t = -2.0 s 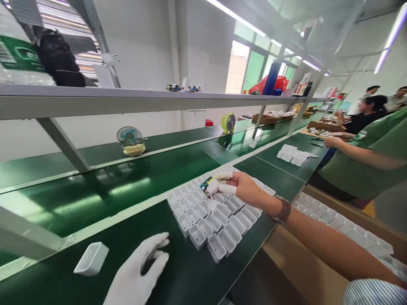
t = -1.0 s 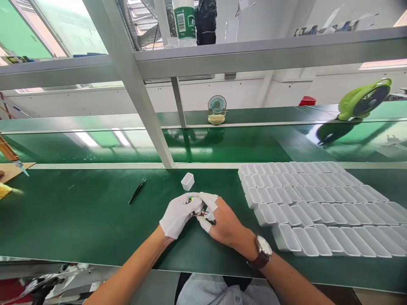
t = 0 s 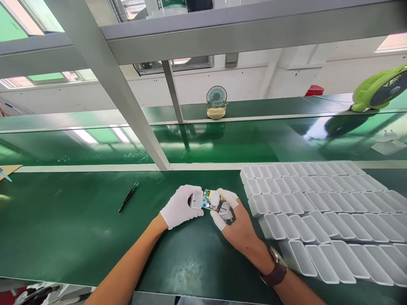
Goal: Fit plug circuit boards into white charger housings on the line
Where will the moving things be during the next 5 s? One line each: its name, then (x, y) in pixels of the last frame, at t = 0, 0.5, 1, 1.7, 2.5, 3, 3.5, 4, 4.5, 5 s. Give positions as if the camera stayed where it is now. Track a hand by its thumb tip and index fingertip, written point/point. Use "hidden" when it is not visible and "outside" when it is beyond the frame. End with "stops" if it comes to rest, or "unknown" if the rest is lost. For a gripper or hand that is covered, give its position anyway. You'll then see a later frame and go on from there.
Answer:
white charger housing: (196, 200) (197, 204) (197, 206) (198, 206) (199, 207) (202, 209) (204, 209) (200, 210) stops
circuit board with white plug: (212, 201) (208, 205) (207, 205) (208, 205) (207, 206) (208, 209) (197, 210) (197, 198) stops
left hand: (201, 211)/(200, 189) (197, 211)/(202, 188) (199, 212)/(204, 190) (198, 211)/(204, 194) (197, 212)/(205, 193) (201, 216)/(209, 196) (206, 216)/(208, 218) (200, 203)/(202, 198) stops
right hand: (217, 212)/(218, 191) (216, 216)/(212, 194) (214, 217)/(212, 194) (214, 216)/(212, 195) (214, 215)/(211, 195) (212, 218)/(210, 197) (207, 224)/(210, 198) (210, 221)/(200, 212) (203, 228)/(196, 218) (203, 227)/(205, 237)

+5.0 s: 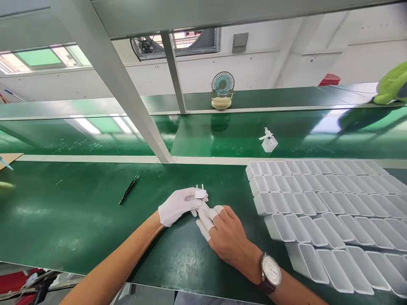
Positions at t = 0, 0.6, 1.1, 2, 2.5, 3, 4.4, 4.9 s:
white charger housing: (203, 207) (203, 209) (201, 210) (202, 215) (203, 213) (205, 213) (207, 221) (208, 220)
circuit board with white plug: (200, 195) (199, 197) (199, 199) (200, 201) (200, 200) (198, 199) (197, 204) (197, 206)
left hand: (205, 201)/(207, 195) (199, 203)/(203, 194) (187, 201)/(189, 200) (193, 214)/(195, 220) (194, 213)/(197, 216) (194, 213)/(199, 215) (209, 226)/(199, 201) (212, 227)/(201, 201)
right hand: (206, 224)/(208, 234) (202, 221)/(205, 222) (205, 220)/(205, 216) (208, 223)/(211, 238) (203, 219)/(202, 215) (207, 221)/(201, 217) (215, 215)/(198, 215) (214, 212)/(197, 216)

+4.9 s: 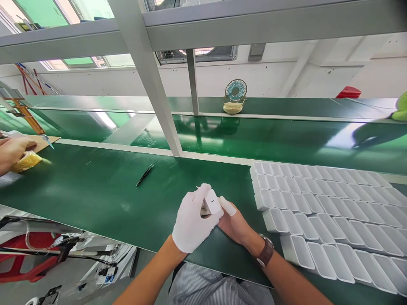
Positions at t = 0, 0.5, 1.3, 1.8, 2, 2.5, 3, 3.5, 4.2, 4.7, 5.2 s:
left hand: (215, 210)/(208, 187) (211, 212)/(208, 188) (210, 213)/(208, 191) (206, 211)/(200, 189) (199, 209)/(197, 193) (203, 212)/(211, 212) (204, 208)/(211, 210) (202, 211)/(214, 210) (202, 209)/(214, 205) (192, 208)/(195, 194) (210, 207)/(212, 188)
right hand: (218, 196)/(204, 197) (219, 200)/(203, 198) (217, 202)/(202, 197) (214, 201)/(209, 189) (212, 204)/(210, 190) (212, 211)/(209, 202) (219, 214)/(209, 213) (210, 211)/(210, 194) (210, 212)/(211, 194) (206, 212)/(210, 194) (212, 209)/(211, 190)

